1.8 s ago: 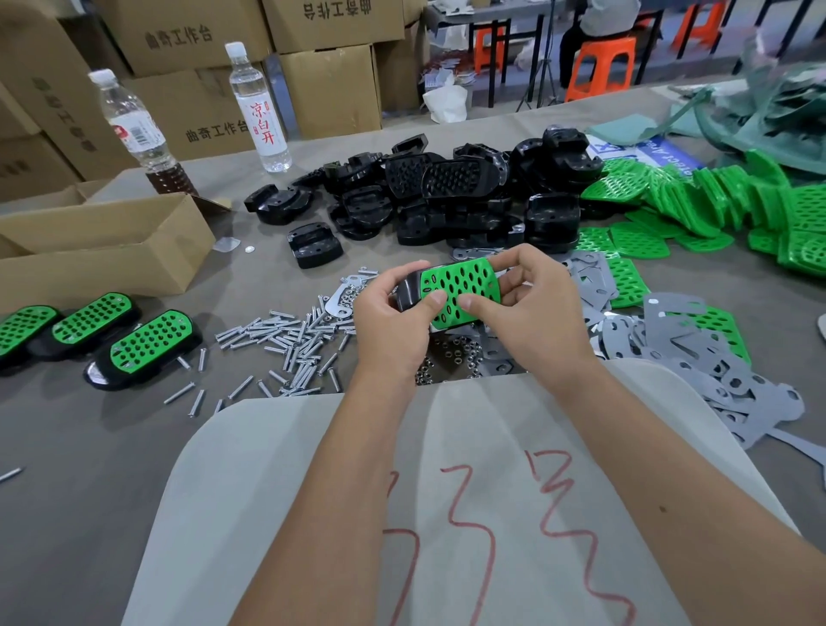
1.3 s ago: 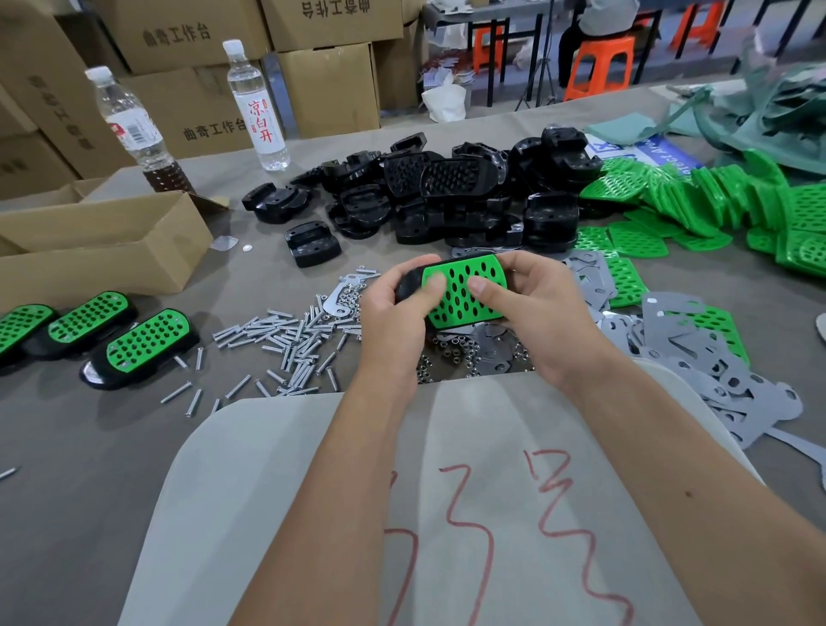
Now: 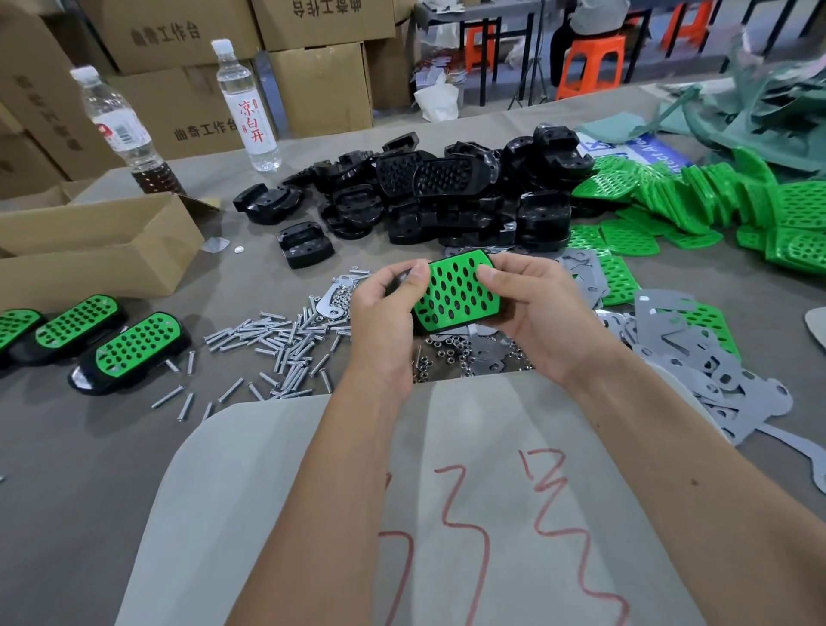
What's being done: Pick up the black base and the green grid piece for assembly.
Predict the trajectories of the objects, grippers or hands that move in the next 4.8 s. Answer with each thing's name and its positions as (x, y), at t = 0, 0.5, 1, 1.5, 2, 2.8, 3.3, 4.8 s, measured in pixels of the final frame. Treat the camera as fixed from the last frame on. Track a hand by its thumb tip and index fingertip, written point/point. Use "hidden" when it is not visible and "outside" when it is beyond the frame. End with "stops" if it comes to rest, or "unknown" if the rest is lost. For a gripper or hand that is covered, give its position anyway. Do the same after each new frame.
black base with green grid piece: (452, 290) (457, 307) (457, 301) (457, 301) (453, 293) (441, 290) (454, 290) (451, 303)
left hand: (425, 271)/(433, 269) (445, 275)/(441, 278) (470, 297)/(454, 292) (462, 289)/(455, 279) (458, 276)/(445, 266) (442, 275)/(431, 278) (443, 262)/(449, 269) (442, 269)/(434, 262)
right hand: (480, 272)/(464, 277) (473, 270)/(459, 272) (482, 268)/(468, 268) (481, 267)/(466, 266) (489, 262)/(470, 257) (485, 251)/(456, 270) (482, 263)/(471, 260) (468, 289)/(450, 298)

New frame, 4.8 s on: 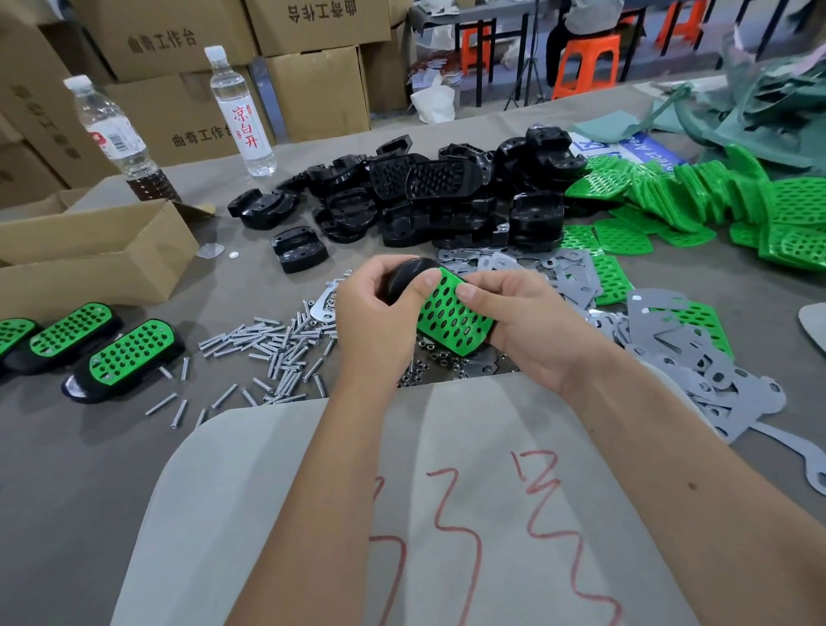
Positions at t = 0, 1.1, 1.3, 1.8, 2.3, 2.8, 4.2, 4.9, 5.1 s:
black base with green grid piece: (444, 306) (438, 308) (439, 307) (436, 288) (430, 305) (439, 306) (449, 291) (446, 270) (435, 260)
left hand: (434, 272)/(425, 265) (423, 266)/(422, 279) (425, 265)/(430, 275) (430, 260)/(433, 277) (396, 253)/(425, 282) (429, 261)/(430, 296) (434, 266)/(444, 284) (426, 283)/(428, 280) (414, 274)/(416, 276)
right hand: (461, 291)/(443, 301) (450, 291)/(435, 306) (453, 288)/(436, 301) (457, 278)/(439, 277) (442, 286)/(423, 288) (449, 286)/(432, 287) (470, 267)/(451, 269) (466, 276)/(451, 262) (461, 284)/(446, 273)

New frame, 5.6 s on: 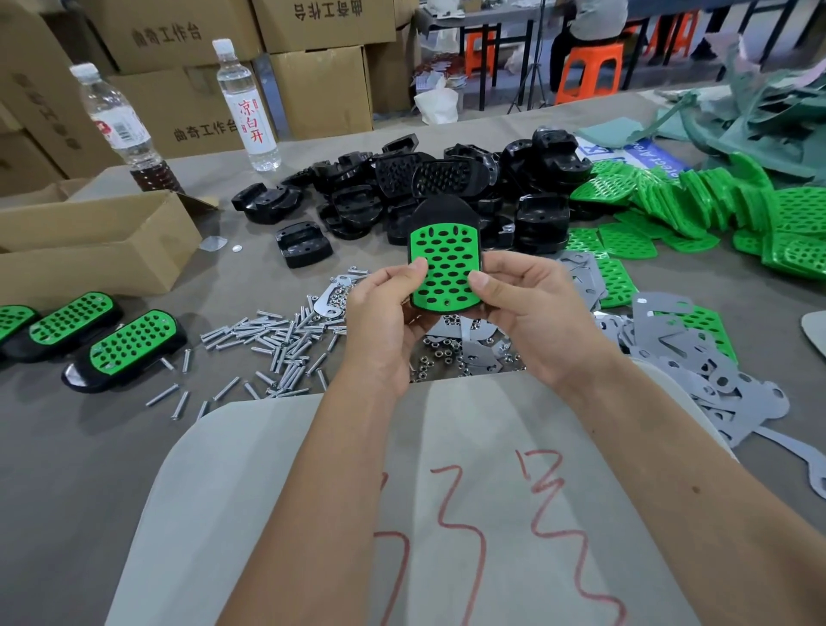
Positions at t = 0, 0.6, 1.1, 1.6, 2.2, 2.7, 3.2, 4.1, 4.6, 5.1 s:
black base with green grid piece: (444, 256) (433, 252) (344, 285) (350, 290) (418, 292) (421, 295) (429, 307) (424, 315) (389, 296) (356, 289)
silver screw: hidden hidden hidden (428, 292) (442, 277) (444, 277) (448, 283) (443, 292) (404, 266) (357, 254)
left hand: (425, 264)/(433, 268) (438, 291)/(431, 275) (361, 248)/(354, 258) (350, 242)/(349, 260) (424, 282)/(415, 248) (427, 283)/(418, 255) (435, 289)/(431, 260) (430, 300)/(429, 273) (389, 279)/(378, 262) (339, 292)/(336, 267)
right hand: (471, 278)/(457, 264) (454, 286)/(442, 272) (395, 354)/(418, 330) (439, 299)/(442, 307) (447, 281)/(447, 273) (454, 277)/(452, 280) (454, 284)/(455, 290) (446, 297)/(451, 298) (423, 306)/(441, 297) (382, 380)/(392, 379)

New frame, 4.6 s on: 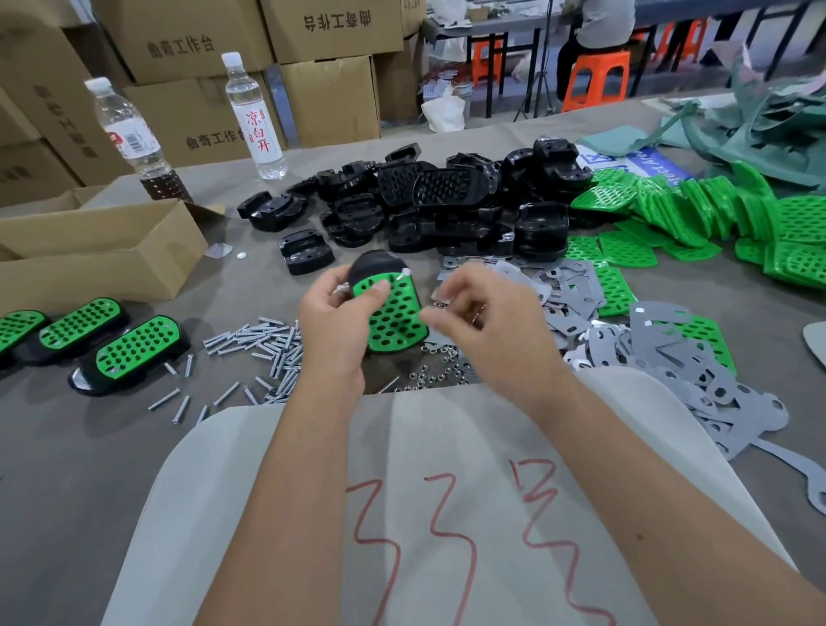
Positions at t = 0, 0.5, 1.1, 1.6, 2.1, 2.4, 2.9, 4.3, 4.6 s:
black base with green grid piece: (387, 303) (356, 295) (347, 292) (340, 286) (348, 297) (342, 299) (328, 294) (353, 275) (400, 291)
silver screw: (403, 274) (357, 261) (340, 259) (331, 253) (337, 266) (332, 269) (315, 266) (349, 241) (407, 258)
left hand: (387, 287)/(377, 270) (338, 299)/(337, 274) (324, 292)/(319, 275) (319, 290)/(313, 276) (330, 307)/(323, 286) (323, 310)/(315, 292) (312, 306)/(302, 292) (339, 286)/(328, 263) (390, 296)/(380, 272)
right hand: (420, 313)/(437, 304) (379, 386)/(390, 386) (408, 385)/(410, 384) (386, 322)/(421, 354) (420, 396)/(419, 386) (398, 332)/(415, 338) (391, 267)/(405, 275) (449, 378)/(467, 367) (466, 356)/(469, 365)

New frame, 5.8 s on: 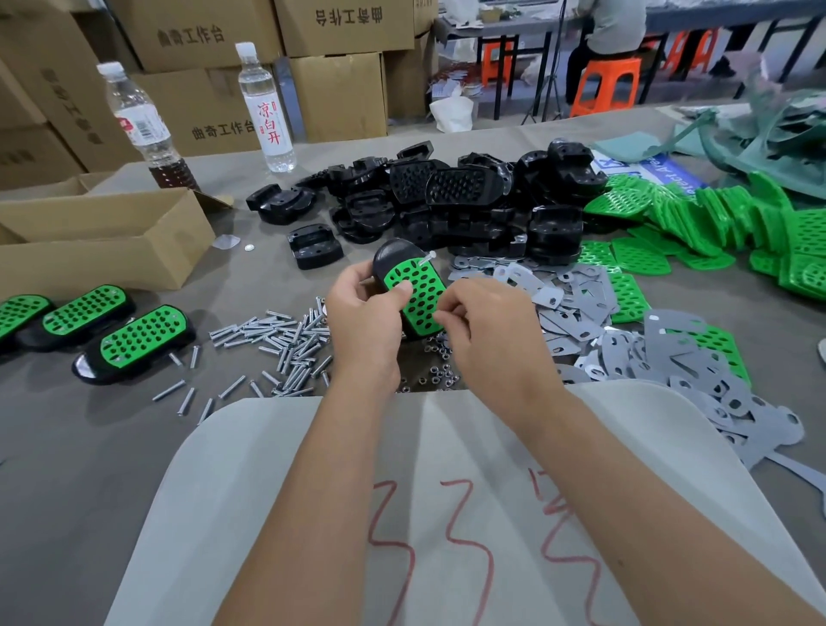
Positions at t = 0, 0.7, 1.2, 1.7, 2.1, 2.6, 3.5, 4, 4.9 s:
black base with green grid piece: (412, 288) (425, 278) (441, 272) (471, 280) (470, 280) (465, 284) (449, 290) (448, 289) (445, 280)
silver screw: (427, 258) (425, 242) (440, 238) (471, 246) (470, 246) (463, 251) (441, 254) (436, 254) (441, 244)
left hand: (407, 292)/(393, 269) (412, 285)/(406, 267) (374, 257)/(392, 267) (396, 340)/(401, 339) (373, 310)/(386, 310) (395, 306)/(371, 323) (394, 278)/(396, 273) (400, 273)/(402, 278) (407, 267)/(409, 276)
right hand: (441, 309)/(445, 316) (446, 300)/(484, 289) (466, 296)/(459, 293) (482, 294)/(480, 297) (480, 298)/(479, 299) (478, 298)/(476, 299) (465, 304)/(461, 303) (464, 308)/(458, 307) (468, 302)/(458, 297)

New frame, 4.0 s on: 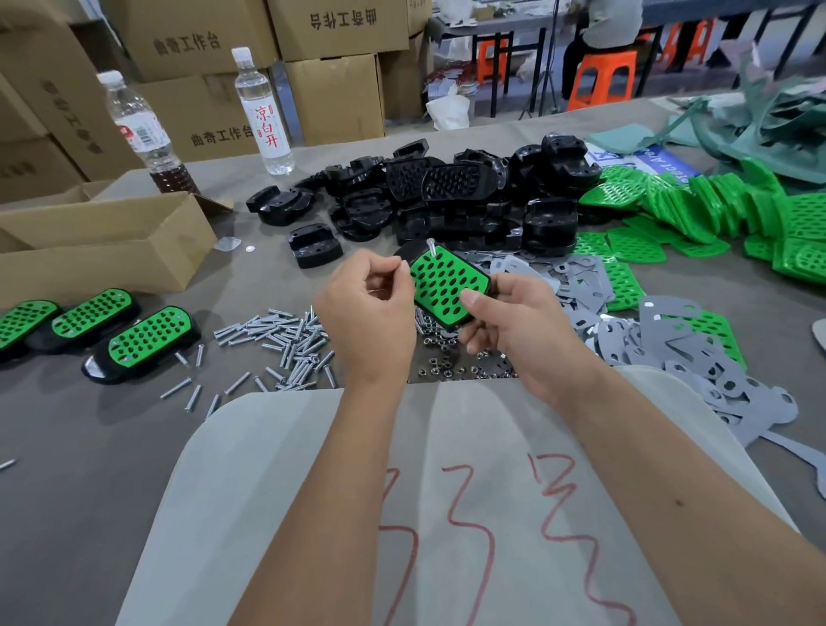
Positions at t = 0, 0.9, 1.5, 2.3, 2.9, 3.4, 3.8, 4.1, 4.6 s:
black base with green grid piece: (444, 281) (441, 273) (430, 306) (437, 299) (437, 297) (427, 291) (439, 274) (439, 278) (409, 293)
silver screw: (431, 248) (436, 238) (426, 254) (414, 275) hidden hidden hidden hidden (410, 260)
silver screw: (409, 270) hidden hidden (408, 314) (409, 310) hidden hidden hidden (382, 275)
left hand: (397, 267)/(399, 272) (404, 261)/(406, 270) (415, 254)/(430, 274) (409, 259)/(416, 283) (411, 260)/(416, 286) (402, 252)/(404, 274) (411, 279)/(417, 274) (402, 272)/(404, 287) (414, 293)/(414, 284)
right hand: (460, 299)/(455, 299) (464, 293)/(455, 289) (457, 299)/(445, 307) (467, 293)/(456, 296) (468, 292)/(455, 293) (463, 292)/(448, 287) (473, 282)/(459, 277) (465, 285)/(467, 279) (456, 332)/(427, 296)

